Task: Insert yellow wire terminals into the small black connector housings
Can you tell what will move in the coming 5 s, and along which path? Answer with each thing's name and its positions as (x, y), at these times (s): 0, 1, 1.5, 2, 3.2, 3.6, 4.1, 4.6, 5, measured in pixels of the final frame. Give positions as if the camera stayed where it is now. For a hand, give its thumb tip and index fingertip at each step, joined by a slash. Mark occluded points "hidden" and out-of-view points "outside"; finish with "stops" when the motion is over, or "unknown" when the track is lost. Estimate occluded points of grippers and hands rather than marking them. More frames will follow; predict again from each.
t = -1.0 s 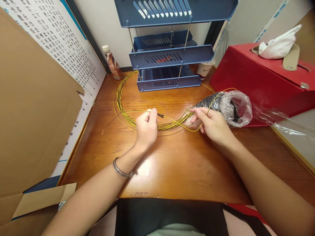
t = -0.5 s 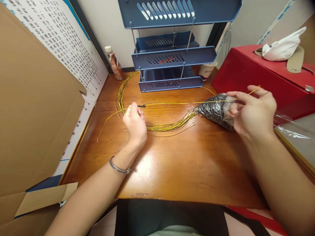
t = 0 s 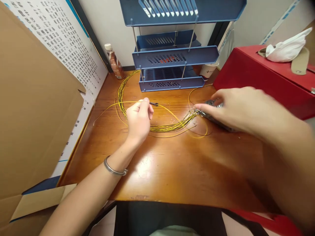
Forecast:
single yellow wire: (167, 110) (168, 122) (167, 120) (166, 121) (158, 113) (152, 116) (143, 115) (140, 115) (140, 115)
small black connector housing: (154, 104) (175, 123) (179, 125) (180, 125) (180, 124) (177, 125) stops
left hand: (149, 98)/(152, 115) (163, 112)/(164, 134) (178, 114)/(170, 136) (164, 110)/(161, 134) (163, 108)/(158, 126) (172, 114)/(168, 133) (173, 115)/(168, 132) (175, 119)/(168, 137) (175, 118)/(168, 136)

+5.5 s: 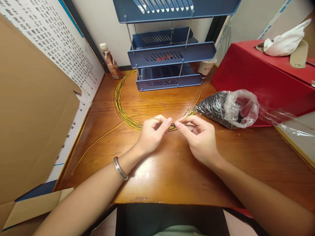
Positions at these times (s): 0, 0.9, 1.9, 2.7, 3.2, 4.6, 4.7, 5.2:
single yellow wire: (135, 116) (133, 118) (133, 117) (132, 114) (132, 115) (133, 115) (131, 113) (130, 112)
left hand: (174, 118)/(167, 132) (168, 116)/(163, 137) (170, 117)/(167, 136) (171, 117)/(168, 130) (171, 117)/(168, 130) (167, 115)/(166, 134) (173, 118)/(169, 136) (172, 117)/(169, 135)
right hand: (176, 124)/(177, 126) (171, 127)/(173, 127) (173, 127)/(176, 127) (178, 129)/(173, 119) (184, 131)/(181, 130) (174, 125)/(176, 125) stops

